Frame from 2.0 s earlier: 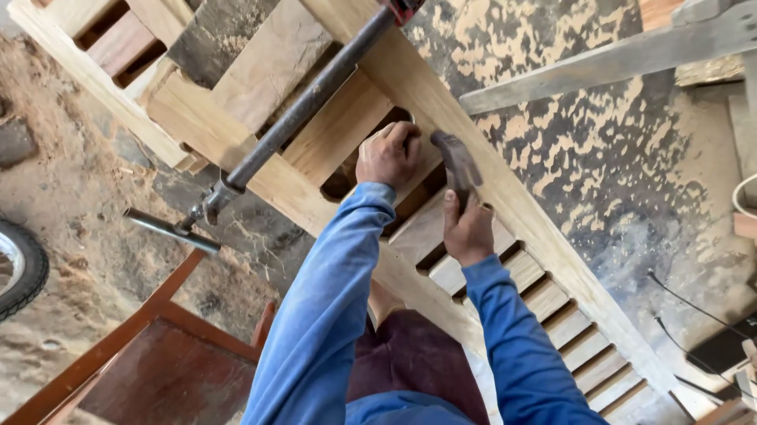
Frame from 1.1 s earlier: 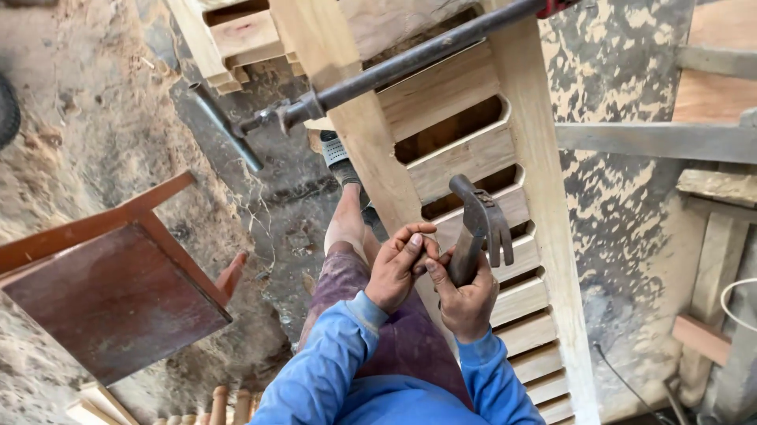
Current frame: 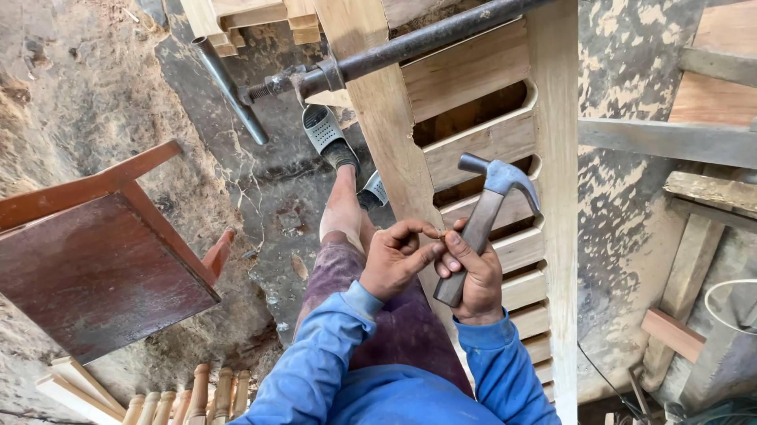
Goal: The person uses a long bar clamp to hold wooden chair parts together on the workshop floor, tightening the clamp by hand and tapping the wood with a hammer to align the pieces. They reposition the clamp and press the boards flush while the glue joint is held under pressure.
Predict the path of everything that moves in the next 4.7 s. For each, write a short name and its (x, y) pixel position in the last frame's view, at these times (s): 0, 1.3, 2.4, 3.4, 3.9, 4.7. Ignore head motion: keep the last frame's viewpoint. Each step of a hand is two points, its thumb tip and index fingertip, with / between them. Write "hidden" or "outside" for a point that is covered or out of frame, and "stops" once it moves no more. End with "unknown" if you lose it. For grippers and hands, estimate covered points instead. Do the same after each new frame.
claw hammer with wooden handle: (485, 213) (460, 233) (452, 241) (479, 271) (481, 303) (482, 306)
left hand: (435, 248)/(434, 236) (416, 183)/(414, 177) (392, 175)/(378, 173) (378, 173)/(382, 174) stops
right hand: (456, 236)/(458, 224) (444, 256)/(456, 237) (447, 264)/(447, 258) (471, 290)/(458, 266) (460, 288)/(459, 265) (458, 293)/(464, 262)

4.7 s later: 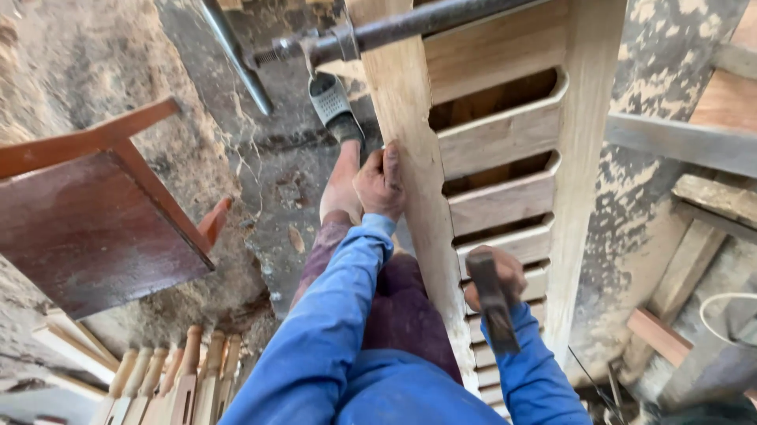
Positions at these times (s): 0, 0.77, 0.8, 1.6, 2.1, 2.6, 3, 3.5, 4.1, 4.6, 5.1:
claw hammer with wooden handle: (492, 301) (500, 293) (495, 293) (473, 230) (471, 225) (556, 203) (602, 186) (650, 112) (651, 93) (631, 78) (671, 95)
left hand: (393, 151)/(396, 157) (396, 154)/(398, 155) (396, 154)/(398, 155) (428, 233)/(417, 210) (461, 256)/(445, 219) (505, 212)/(509, 205) (625, 51)/(632, 40) (601, 39)/(606, 27) (596, 36)/(598, 26) (595, 38)/(598, 25) (580, 46)/(588, 30)
right hand: (469, 285)/(478, 253) (481, 283)/(480, 255) (475, 271)/(476, 250) (438, 259)/(446, 242) (446, 253)/(454, 243) (523, 212)/(509, 209) (557, 197)/(550, 192) (611, 130)/(596, 127) (628, 109)/(603, 109) (617, 106)/(601, 114) (655, 112)/(626, 112)

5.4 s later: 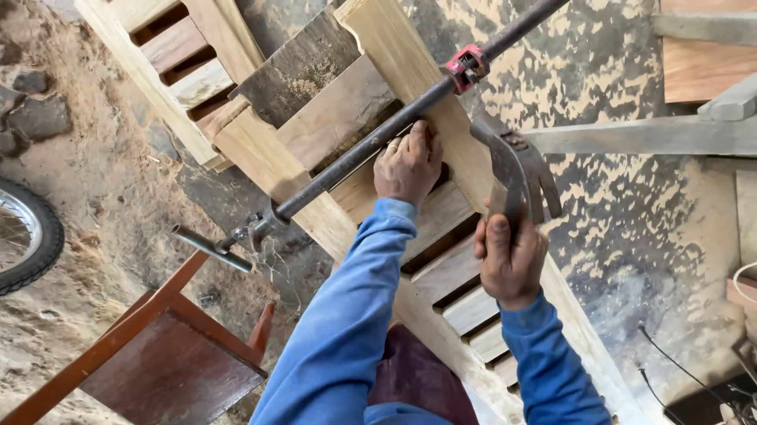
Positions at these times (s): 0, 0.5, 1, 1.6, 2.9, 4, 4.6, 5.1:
claw hammer with wooden handle: (511, 179) (501, 178) (481, 165) (465, 161) (484, 167) (459, 218) (447, 226) (436, 232)
left hand: (437, 136)/(423, 124) (435, 134)/(431, 131) (432, 136)/(428, 133) (422, 146)/(411, 149) (421, 143)/(410, 147) (421, 259)/(430, 250) unknown
right hand: (496, 215)/(484, 202) (490, 213)/(475, 203) (468, 195)/(470, 183) (460, 191)/(462, 192) (467, 198)/(463, 193) (442, 276)/(443, 274) unknown

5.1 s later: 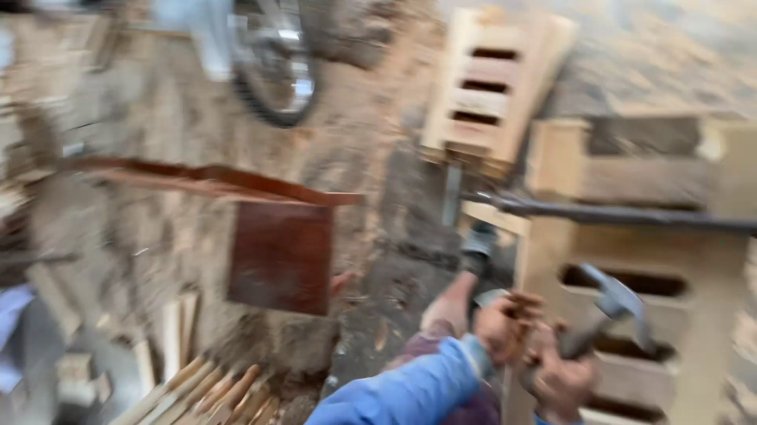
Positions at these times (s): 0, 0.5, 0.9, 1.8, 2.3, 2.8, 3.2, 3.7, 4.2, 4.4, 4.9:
claw hammer with wooden handle: (601, 319) (636, 320) (645, 304) (624, 299) (627, 302) (608, 291) (606, 291) (616, 291) (642, 326) (604, 292) (610, 291)
left hand: (516, 307)/(523, 303) (544, 294)/(549, 282) (576, 309)/(579, 305) (589, 255)/(587, 247) (586, 255)/(585, 248) (573, 256)/(576, 249) (574, 260)/(574, 252) (574, 255)/(571, 247) stops
right hand: (539, 338)/(550, 332) (584, 323)/(599, 317) (591, 312)/(605, 306) (592, 315)/(606, 309) (604, 311)/(607, 303) (600, 312)/(611, 304) (602, 322)/(606, 323) (602, 316)/(604, 312) (614, 344)/(613, 329) (599, 321)/(602, 320) (599, 312)/(600, 315)

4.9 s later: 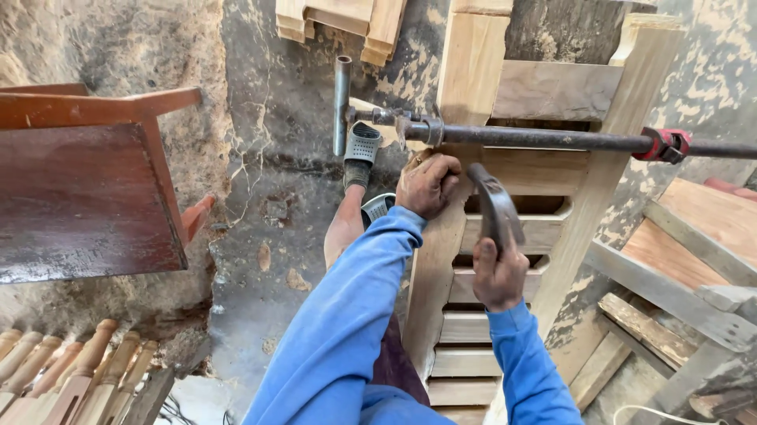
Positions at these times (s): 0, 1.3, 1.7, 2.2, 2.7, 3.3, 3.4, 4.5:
claw hammer with wooden handle: (496, 213) (610, 420) outside outside outside outside outside outside
left hand: (456, 174)/(455, 166) outside outside unknown
right hand: (487, 241)/(482, 235) outside outside outside outside outside outside outside

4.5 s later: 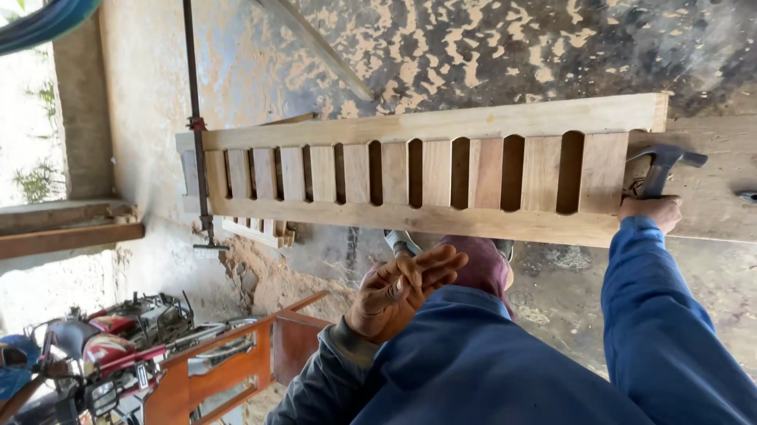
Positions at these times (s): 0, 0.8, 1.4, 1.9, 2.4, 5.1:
claw hammer with wooden handle: (658, 175) (658, 187) (650, 191) (642, 192) (654, 199) outside
left hand: (404, 281)/(414, 284) (488, 342)/(483, 334) (484, 352)/(479, 346) (460, 351)/(460, 342) (430, 346)/(432, 342) outside
right hand: (635, 200)/(664, 201) (629, 200)/(644, 210) (623, 205)/(635, 215) (619, 207)/(628, 218) (633, 215)/(644, 226) outside

